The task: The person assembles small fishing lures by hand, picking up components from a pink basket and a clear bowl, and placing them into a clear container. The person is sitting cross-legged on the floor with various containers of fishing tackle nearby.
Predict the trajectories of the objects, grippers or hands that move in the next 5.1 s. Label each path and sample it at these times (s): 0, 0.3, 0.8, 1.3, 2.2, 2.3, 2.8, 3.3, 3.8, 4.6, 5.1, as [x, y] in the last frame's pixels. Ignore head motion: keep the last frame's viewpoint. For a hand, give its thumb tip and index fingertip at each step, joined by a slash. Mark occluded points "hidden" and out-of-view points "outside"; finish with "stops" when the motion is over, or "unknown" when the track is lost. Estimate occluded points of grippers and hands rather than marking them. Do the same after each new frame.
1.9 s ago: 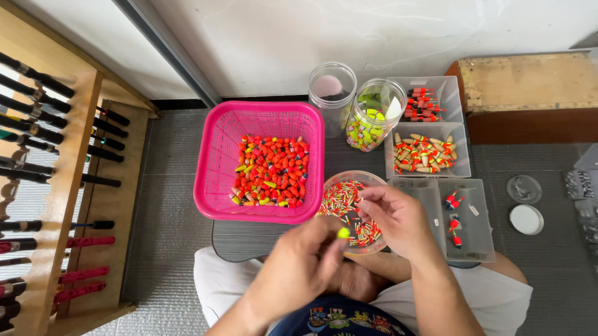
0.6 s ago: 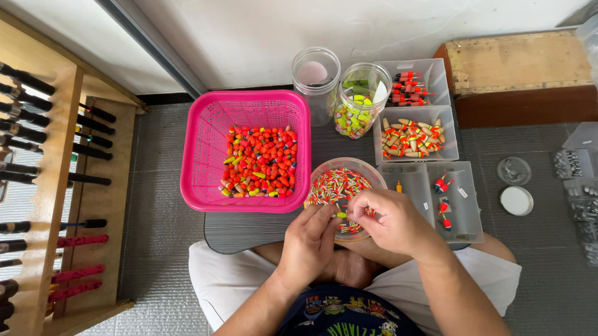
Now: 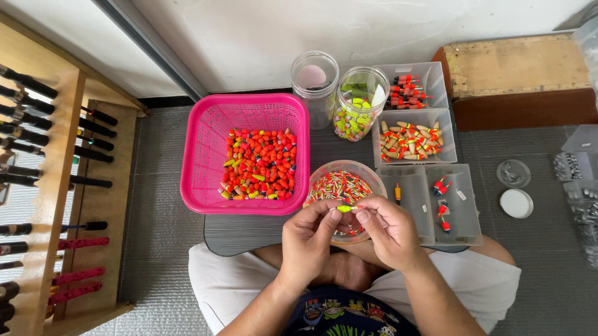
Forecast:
neon yellow fishing float with white tip: [344, 208] [344, 211] [345, 216] [356, 205] [358, 207] [358, 207] [358, 208] [375, 89] hidden hidden hidden
small striped float peg: [354, 207] [357, 206] [363, 203] [369, 200] [369, 202] [369, 202] [370, 204] [388, 85] hidden hidden hidden
left hand: [339, 213]/[342, 205] [340, 217]/[341, 207] [339, 224]/[341, 218] [348, 235]/[347, 198] [245, 257]/[291, 199] [244, 256]/[290, 198] [243, 258]/[290, 199] [256, 243]/[263, 221] [233, 168]/[237, 174] [238, 184]/[239, 181] [285, 216]/[287, 215]
right hand: [361, 213]/[355, 209] [358, 210]/[353, 218] [353, 208]/[353, 228] [393, 183]/[350, 176] [411, 185]/[357, 169] [411, 186]/[356, 168] [410, 188]/[357, 169] [431, 71]/[382, 42] [335, 211]/[331, 198] [327, 219]/[319, 197] [326, 206]/[332, 209]

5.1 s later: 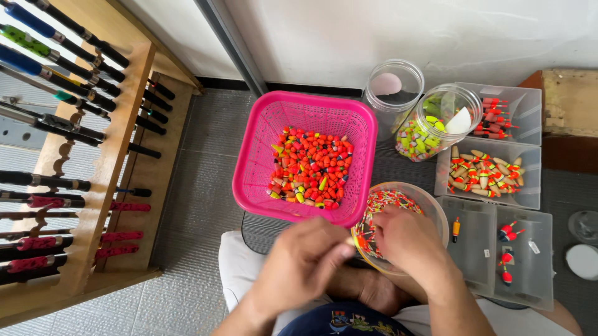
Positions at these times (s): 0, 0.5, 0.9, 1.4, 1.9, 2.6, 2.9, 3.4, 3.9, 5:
tan fishing float with orange top: [350, 242] [389, 250] [390, 248] [392, 245] [391, 246] [386, 244] [386, 246] [387, 245] [393, 243] [397, 244]
small striped float peg: hidden [402, 231] [409, 239] [401, 240] [401, 243] hidden hidden hidden hidden hidden
small striped float peg: hidden hidden hidden hidden hidden hidden hidden hidden [409, 231] [409, 243]
left hand: [352, 248]/[351, 245] [383, 256]/[385, 254] [383, 256]/[385, 250] [385, 252]/[388, 249] [383, 251]/[385, 245] [380, 249]/[384, 246] [382, 251]/[385, 248] [383, 253]/[384, 247] [388, 251]/[389, 244] [388, 249]/[391, 244]
right hand: [377, 228]/[382, 232] [408, 233]/[401, 229] [412, 243]/[405, 230] [408, 238]/[400, 237] [410, 243]/[403, 240] [379, 246]/[389, 247] [374, 246]/[385, 250] [388, 248]/[395, 250] [415, 231]/[410, 220] [418, 242]/[412, 245]

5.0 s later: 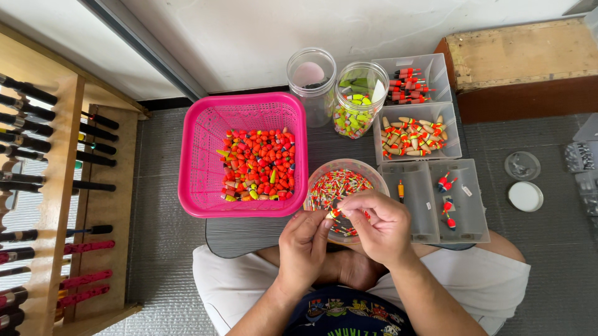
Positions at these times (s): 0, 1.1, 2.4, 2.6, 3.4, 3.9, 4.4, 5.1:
tan fishing float with orange top: [333, 214] [349, 217] hidden hidden hidden hidden hidden hidden
small striped float peg: [340, 209] [358, 206] hidden hidden hidden hidden hidden hidden
tan fishing float with orange top: hidden hidden hidden hidden [337, 230] [332, 214] [340, 212] [346, 216]
small striped float peg: hidden hidden hidden hidden hidden [347, 189] [345, 203] [353, 213]
left hand: [328, 220]/[330, 216] [328, 226]/[342, 211] [207, 184]/[208, 192] [225, 176]/[230, 176] [338, 238]/[340, 228] [334, 220]/[335, 212] [338, 220]/[337, 205] [341, 221]/[343, 209]
right hand: [347, 207]/[343, 210] [366, 183]/[339, 181] [415, 147]/[410, 130] [334, 211]/[328, 202] [347, 200]/[354, 208] [349, 194]/[349, 187] [353, 204]/[344, 198] [362, 207]/[359, 213]

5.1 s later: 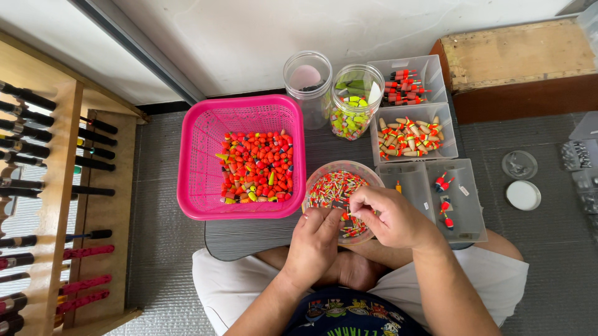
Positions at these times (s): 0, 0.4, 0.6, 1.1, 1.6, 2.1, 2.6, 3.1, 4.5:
tan fishing float with orange top: [345, 217] [343, 216] [343, 206] [352, 202] [387, 178] hidden hidden hidden hidden
small striped float peg: [352, 215] [350, 205] [350, 200] [363, 195] [399, 171] hidden hidden hidden hidden
tan fishing float with orange top: hidden hidden hidden hidden hidden hidden hidden [326, 235] [322, 218]
left hand: [341, 223]/[342, 210] [339, 220]/[342, 214] [342, 214]/[339, 199] [240, 263]/[274, 190] [285, 254]/[297, 237] [216, 183]/[224, 184] [233, 182]/[236, 180] [339, 242]/[335, 232] [317, 225]/[323, 212]
right hand: [361, 208]/[357, 214] [352, 209]/[351, 214] [375, 184]/[360, 178] [409, 176]/[350, 165] [447, 160]/[393, 143] [356, 185]/[354, 170] [327, 219]/[327, 203] [317, 224]/[328, 218] [336, 208]/[332, 210]

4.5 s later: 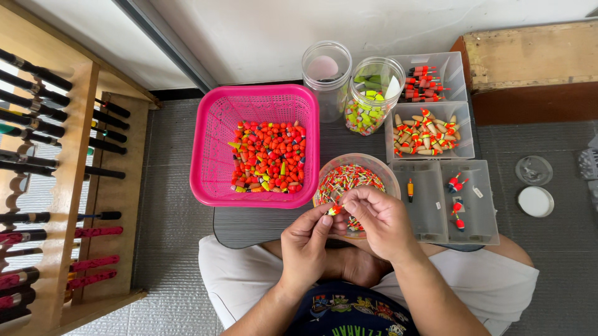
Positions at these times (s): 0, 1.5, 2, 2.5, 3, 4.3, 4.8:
tan fishing float with orange top: [334, 211] [336, 215] [345, 209] [345, 214] [370, 200] hidden hidden
small striped float peg: [341, 204] hidden hidden hidden [380, 199] hidden hidden
left hand: [328, 218]/[334, 205] [329, 219]/[334, 209] [339, 215]/[344, 202] [339, 219]/[339, 210] [367, 210]/[368, 191] [225, 164]/[230, 152] [239, 165]/[242, 160]
right hand: [349, 202]/[344, 204] [346, 209]/[344, 214] [356, 204]/[355, 217] [357, 214]/[353, 217] [405, 173]/[358, 164] [456, 120]/[453, 110] [346, 216]/[347, 212]

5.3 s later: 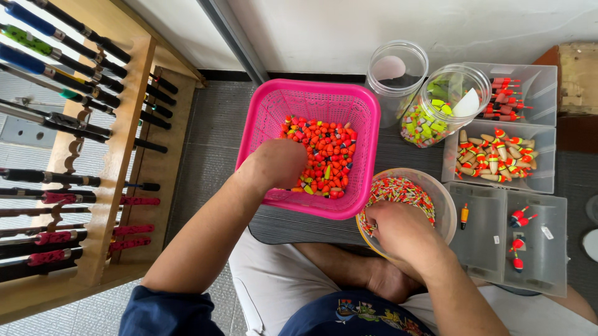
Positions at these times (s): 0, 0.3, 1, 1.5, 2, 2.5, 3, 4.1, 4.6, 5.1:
neon yellow fishing float with white tip: hidden hidden hidden hidden [350, 163] [411, 227] [407, 234] [413, 240] [413, 234] [417, 231]
small striped float peg: hidden hidden [394, 199] [406, 196] [421, 195] [433, 232] [429, 237] hidden hidden hidden
left hand: [289, 177]/[291, 170] [296, 188]/[296, 182] [305, 184]/[309, 184] [321, 192]/[323, 193] [348, 174]/[355, 161] [411, 233]/[419, 220] [402, 235]/[408, 225] [408, 242]/[403, 237] [408, 242]/[402, 233] [414, 241]/[408, 233]
right hand: [376, 233]/[375, 228] [379, 235]/[380, 229] [399, 204]/[391, 203] [410, 201]/[408, 193] [424, 200]/[420, 198] [444, 232]/[433, 243] [439, 239]/[431, 251] [421, 248]/[426, 258] [423, 235]/[426, 236] [430, 239]/[431, 239]

